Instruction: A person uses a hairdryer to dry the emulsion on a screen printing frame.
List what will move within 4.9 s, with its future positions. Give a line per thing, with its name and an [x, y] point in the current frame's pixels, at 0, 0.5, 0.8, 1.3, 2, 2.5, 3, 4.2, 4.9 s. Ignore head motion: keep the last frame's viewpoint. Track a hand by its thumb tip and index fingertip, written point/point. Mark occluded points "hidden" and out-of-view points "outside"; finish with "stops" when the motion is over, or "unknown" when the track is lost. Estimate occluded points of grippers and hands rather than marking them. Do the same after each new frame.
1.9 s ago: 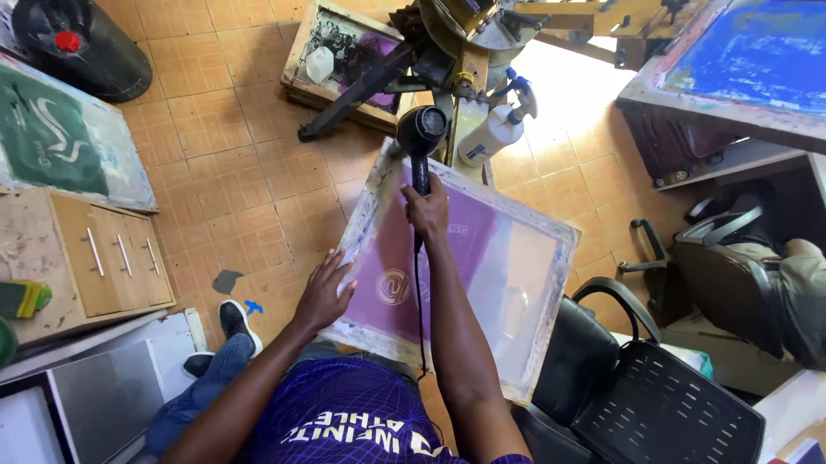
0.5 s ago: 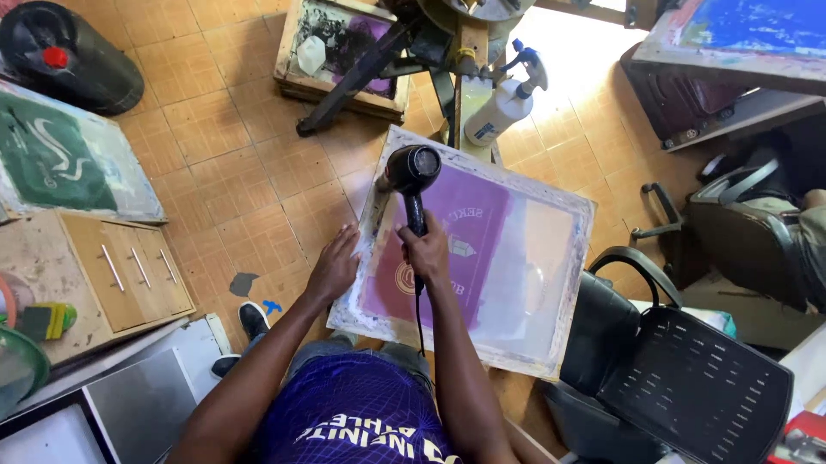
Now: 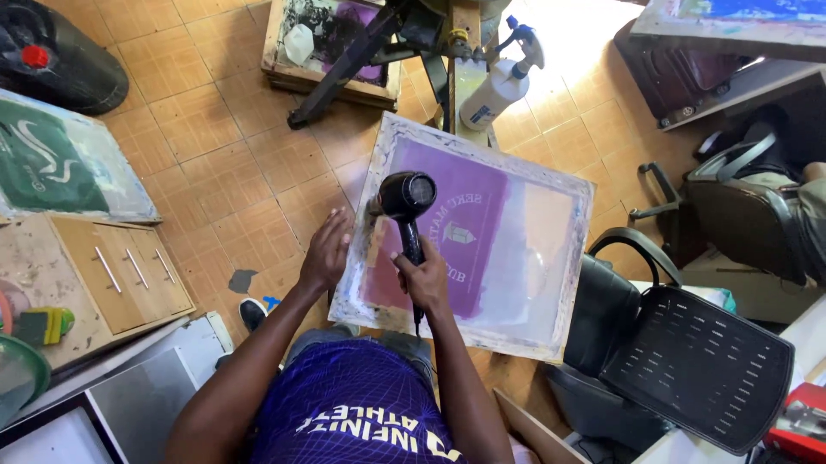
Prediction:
black hairdryer: [404, 205] [396, 266] [393, 291] [407, 266] [393, 304] [470, 333] [514, 342] [435, 328] [531, 364]
left hand: [347, 235]/[350, 221] [339, 236]/[344, 219] [346, 244]/[351, 227] [347, 263]/[345, 254] [355, 251]/[360, 234] [400, 293]/[412, 272] [406, 313]/[418, 284] [406, 276]/[420, 269] [456, 337]/[467, 323]
right hand: [393, 256]/[401, 254] [388, 324]/[395, 307] [394, 345]/[399, 317] [397, 325]/[407, 307] [399, 355]/[401, 336] [453, 378]/[458, 368] [486, 383]/[494, 388] [431, 380]/[439, 356] [519, 411]/[525, 406]

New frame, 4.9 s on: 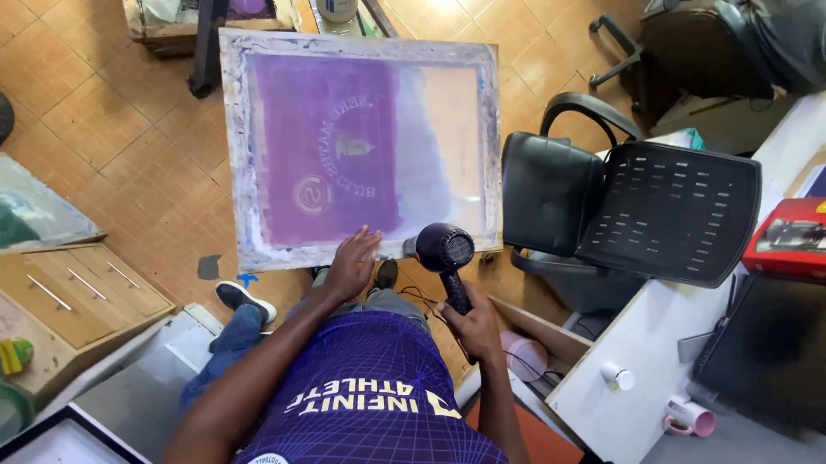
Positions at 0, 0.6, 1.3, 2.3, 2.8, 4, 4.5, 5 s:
black hairdryer: [444, 254] [443, 240] [357, 244] [429, 247] [510, 250] [537, 211] [530, 172] [533, 129]
left hand: [374, 252]/[382, 235] [388, 268]/[393, 251] [285, 244]/[288, 229] [380, 244]/[373, 213] [448, 264]/[444, 226] [453, 247]/[440, 219] [436, 231]/[422, 204] [426, 231]/[411, 204]
right hand: [440, 303]/[446, 296] [441, 291]/[448, 289] [371, 294]/[373, 273] [417, 299]/[423, 296] [492, 295]/[496, 298] [523, 257]/[526, 254] [522, 219]/[527, 208] [517, 181]/[523, 177]

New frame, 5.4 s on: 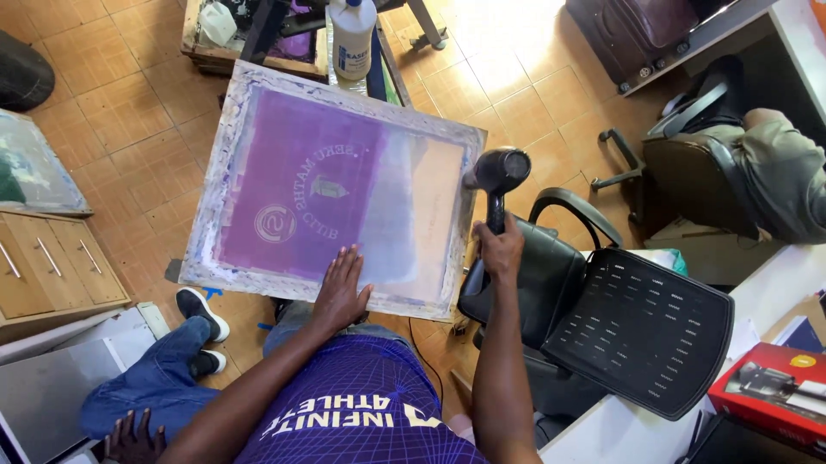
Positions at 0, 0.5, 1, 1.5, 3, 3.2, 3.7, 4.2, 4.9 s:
black hairdryer: [498, 178] [504, 129] [473, 112] [409, 93] [353, 244] [333, 228] [239, 192] [281, 237] [349, 240]
screen printing frame with purple emulsion: [336, 191] [336, 194] [327, 199] [327, 198] [314, 188] [311, 187] [303, 185] [300, 181] [318, 184]
left hand: [370, 286]/[362, 258] [341, 268]/[326, 243] [283, 247]/[270, 229] [259, 248]/[252, 230] [281, 247]/[281, 225] [250, 244]/[251, 225] [197, 229]/[205, 214] [225, 214]/[240, 207] [292, 235]/[268, 192]
right hand: [476, 225]/[481, 226] [481, 174]/[489, 174] [455, 161]/[462, 163] [398, 144]/[406, 145] [332, 296]/[338, 292] [314, 280]/[323, 276] [228, 250]/[240, 245] [259, 292]/[275, 285] [316, 286]/[327, 281]

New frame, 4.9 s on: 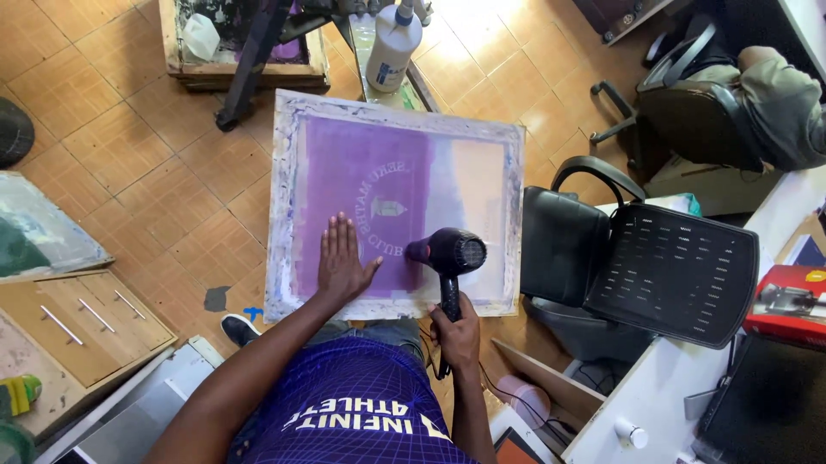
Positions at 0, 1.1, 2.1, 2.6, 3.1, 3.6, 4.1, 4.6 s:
black hairdryer: [450, 258] [436, 154] [373, 183] [332, 113] [320, 214] [436, 256] [441, 152] [473, 280]
left hand: [383, 260]/[350, 223] [368, 303]/[356, 270] [330, 291]/[318, 264] [324, 322]/[320, 298] [299, 308]/[284, 282] [358, 305]/[348, 267] [343, 314]/[358, 282] [368, 322]/[388, 301]
right hand: [432, 307]/[437, 299] [422, 206]/[429, 205] [363, 239]/[374, 234] [331, 176]/[343, 169] [329, 275]/[335, 262] [428, 311]/[438, 296] [418, 204]/[429, 196] [456, 339]/[461, 343]

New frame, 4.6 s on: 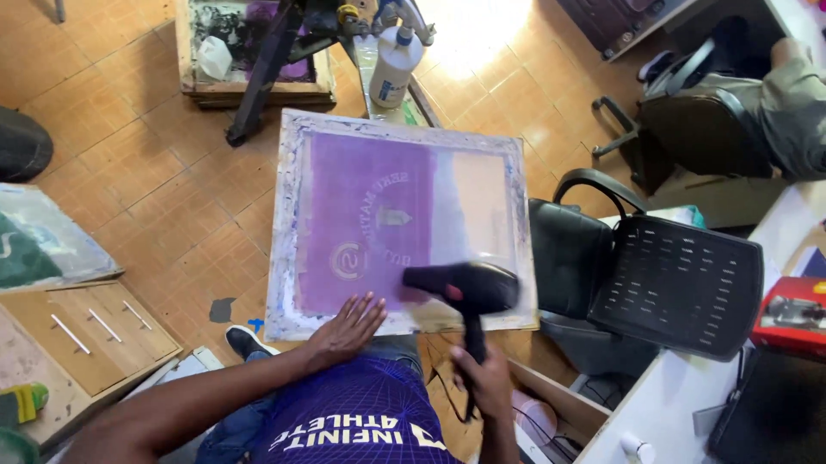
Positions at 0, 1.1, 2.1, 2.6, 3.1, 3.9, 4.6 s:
black hairdryer: [470, 291] [545, 319] [456, 283] [452, 240] [413, 176] [328, 228] [431, 305]
screen printing frame with purple emulsion: [403, 227] [444, 202] [390, 249] [393, 238] [390, 235] [388, 235] [384, 231]
left hand: [366, 333]/[387, 312] [392, 98]/[374, 99] [354, 176]/[336, 144] [366, 160]/[355, 136] [333, 234]/[314, 213] [321, 345]/[323, 329] [339, 329]/[339, 318]
right hand: [452, 349]/[458, 354] [509, 353]/[500, 365] [452, 328]/[438, 314] [432, 288]/[438, 280] [398, 226]/[404, 225] [333, 290]/[339, 279] [423, 363]/[433, 353]

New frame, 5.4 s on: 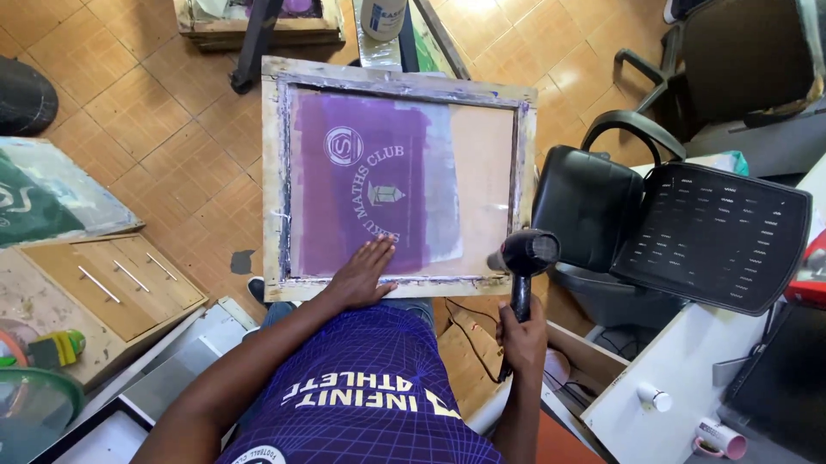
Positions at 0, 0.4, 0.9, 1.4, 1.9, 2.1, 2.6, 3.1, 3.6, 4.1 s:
black hairdryer: [527, 258] [532, 240] [543, 201] [550, 127] [479, 116] [452, 121] [442, 175] [447, 249] [380, 225] [348, 162]
left hand: [396, 287]/[394, 248] [413, 282]/[412, 244] [438, 250]/[433, 214] [435, 257]/[421, 224] [424, 254]/[398, 226] [419, 263]/[396, 231] [402, 288]/[403, 284] [349, 283]/[356, 277] [278, 268]/[249, 255] [269, 264]/[244, 256]
right hand: [504, 302]/[510, 305] [505, 285]/[513, 283] [524, 245]/[534, 233] [537, 175]/[543, 165] [477, 172]/[479, 161] [458, 175]/[462, 165] [442, 230]/[446, 223] [451, 303]/[452, 282] [384, 279]/[386, 266] [340, 220]/[357, 202]

